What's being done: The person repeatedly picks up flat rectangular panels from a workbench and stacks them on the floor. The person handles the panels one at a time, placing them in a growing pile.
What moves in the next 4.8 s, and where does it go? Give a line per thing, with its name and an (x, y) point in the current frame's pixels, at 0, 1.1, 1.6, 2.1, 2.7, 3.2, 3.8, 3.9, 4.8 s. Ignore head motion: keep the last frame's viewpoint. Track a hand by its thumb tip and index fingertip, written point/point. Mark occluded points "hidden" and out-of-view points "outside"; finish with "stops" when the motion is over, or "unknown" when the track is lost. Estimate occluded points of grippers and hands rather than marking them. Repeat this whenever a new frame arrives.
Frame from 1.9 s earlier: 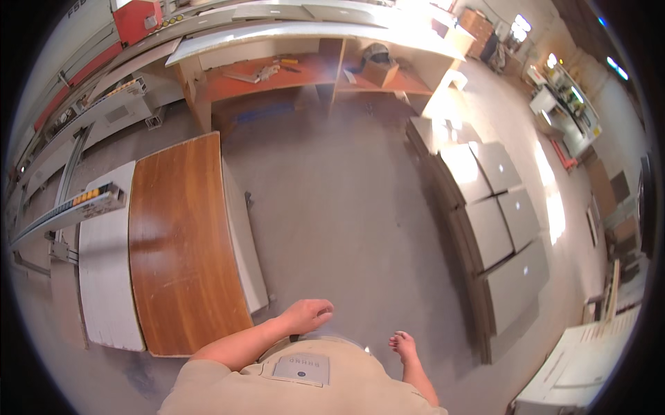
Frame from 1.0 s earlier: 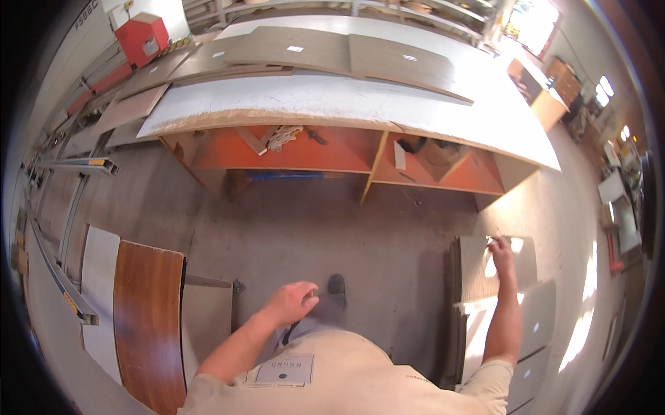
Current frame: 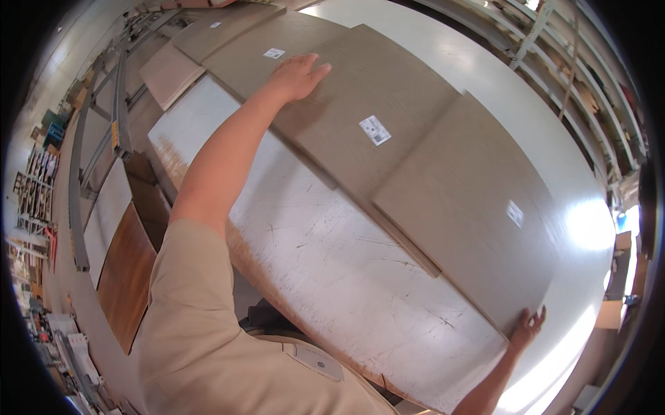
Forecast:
grey-brown wood-grain panel with label: (473, 207) (324, 92) (316, 91) (324, 157) (342, 340) (344, 309) (372, 344) (370, 348) (351, 355)
grey-brown wood-grain panel with label: (364, 114) (268, 121) (231, 95) (229, 131) (401, 226) (413, 218) hidden hidden hidden
left hand: (325, 70)/(312, 58) (227, 89)/(215, 75) (262, 117)/(248, 121) (268, 191)/(253, 172) (345, 340)/(347, 293) (343, 333)/(341, 291) (338, 325)/(341, 284) (332, 335)/(335, 292) (308, 344)/(328, 304)
right hand: (526, 312)/(542, 306) (423, 48)/(429, 43) (405, 56)/(414, 71) (465, 164)/(468, 179) (483, 394)/(479, 385) (493, 381)/(490, 370) (492, 365)/(495, 350) (488, 370)/(494, 357) (473, 385)/(467, 373)

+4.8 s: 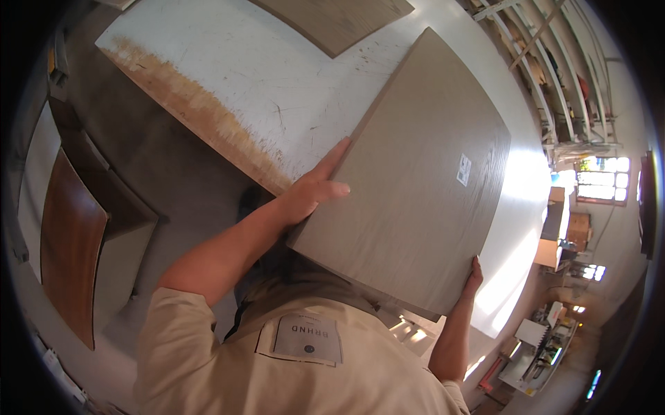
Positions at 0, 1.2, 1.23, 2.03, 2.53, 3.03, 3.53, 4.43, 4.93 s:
grey-brown wood-grain panel with label: (410, 182) (349, 374) (345, 376) outside outside outside outside outside outside
left hand: (345, 187)/(349, 146) (242, 312)/(259, 299) (247, 315)/(263, 303) outside/(372, 404) outside/(351, 405) outside outside outside outside
right hand: (474, 257)/(461, 249) (342, 370)/(345, 352) (338, 373)/(341, 355) outside outside outside outside outside outside

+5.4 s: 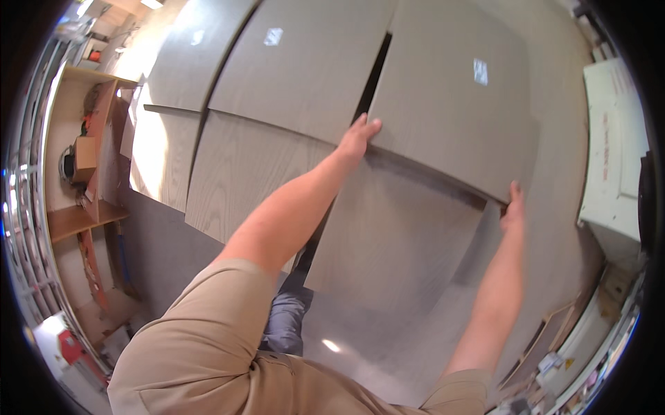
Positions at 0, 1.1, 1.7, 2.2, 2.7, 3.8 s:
grey-brown wood-grain panel with label: (457, 99) (369, 189) hidden hidden hidden hidden
grey-brown wood-grain panel with label: hidden hidden (79, 346) (79, 346) (79, 347) (68, 311)
left hand: (379, 121)/(366, 115) (208, 345)/(215, 348) (196, 359)/(199, 357) (122, 360)/(124, 359) (100, 345)/(100, 348) (100, 345)/(99, 348)
right hand: (515, 184)/(515, 184) (256, 241)/(256, 231) (144, 228)/(144, 225) (84, 319)/(84, 319) (85, 340)/(84, 339) (70, 295)/(65, 295)

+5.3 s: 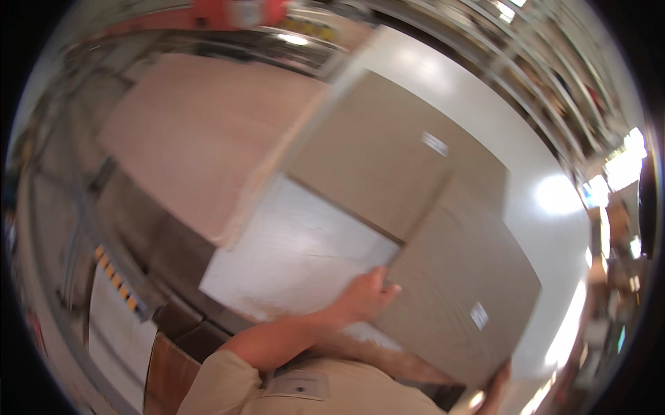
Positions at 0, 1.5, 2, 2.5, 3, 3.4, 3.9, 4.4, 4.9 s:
grey-brown wood-grain panel with label: (462, 285) (416, 172) (453, 228) (470, 248) (486, 252) (486, 252) (486, 252) (486, 252) hidden
grey-brown wood-grain panel with label: hidden (172, 66) (172, 66) (172, 66) (255, 93) (294, 105) (448, 141) (560, 370) (534, 360)
left hand: (395, 278)/(382, 262) (320, 141)/(292, 139) (391, 212)/(366, 205) (346, 163)/(331, 142) (313, 177)/(299, 148) (225, 83)/(212, 82) (265, 77)/(272, 85) (418, 65)/(476, 109) (446, 173)/(468, 170)
right hand: (507, 354)/(507, 350) (486, 218)/(495, 211) (511, 280)/(515, 271) (538, 283)/(550, 277) (364, 130)/(368, 137) (428, 164)/(425, 167) (526, 271)/(518, 263) (571, 311)/(578, 295) (556, 316)/(563, 297)

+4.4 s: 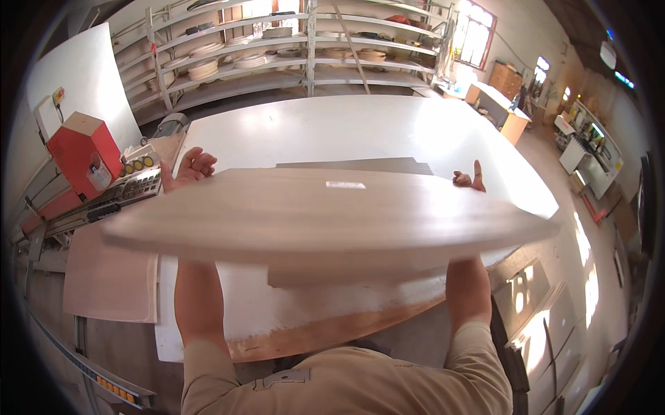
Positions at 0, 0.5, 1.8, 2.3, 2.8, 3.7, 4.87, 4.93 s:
grey-brown wood-grain panel with label: (332, 213) (412, 232) (375, 200) (373, 189) (367, 191) (337, 205) stops
grey-brown wood-grain panel with label: hidden hidden (137, 187) (137, 187) (137, 187) (117, 215) (218, 243) (227, 243)
left hand: (160, 158)/(198, 149) (217, 191)/(246, 177) (256, 204)/(268, 206) (262, 197)/(268, 197) (262, 201)/(264, 192) (156, 234)/(141, 231) (133, 268)/(141, 263) (135, 271)/(143, 266)
right hand: (478, 171)/(474, 155) (480, 190)/(467, 172) (442, 204)/(440, 199) (434, 198)/(435, 190) (433, 192)/(429, 189) (299, 205)/(295, 181) (276, 285)/(273, 257) (304, 290)/(298, 261)

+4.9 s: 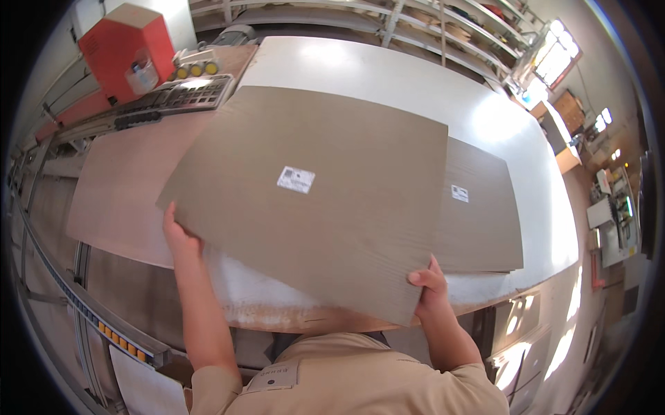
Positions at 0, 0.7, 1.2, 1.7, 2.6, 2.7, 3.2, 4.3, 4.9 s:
grey-brown wood-grain panel with label: (317, 195) (423, 203) (433, 202) (434, 206) (438, 291) (439, 284) (444, 336) (499, 385) (497, 399)
left hand: (172, 203)/(184, 195) (258, 229)/(251, 225) (357, 194)/(347, 185) (349, 200)/(350, 198) unknown
right hand: (416, 280)/(406, 243) (523, 249)/(524, 235) (511, 226)/(506, 217) (509, 235)/(502, 231) (490, 328)/(476, 326) (487, 316)/(471, 313) (471, 374)/(458, 369) outside outside

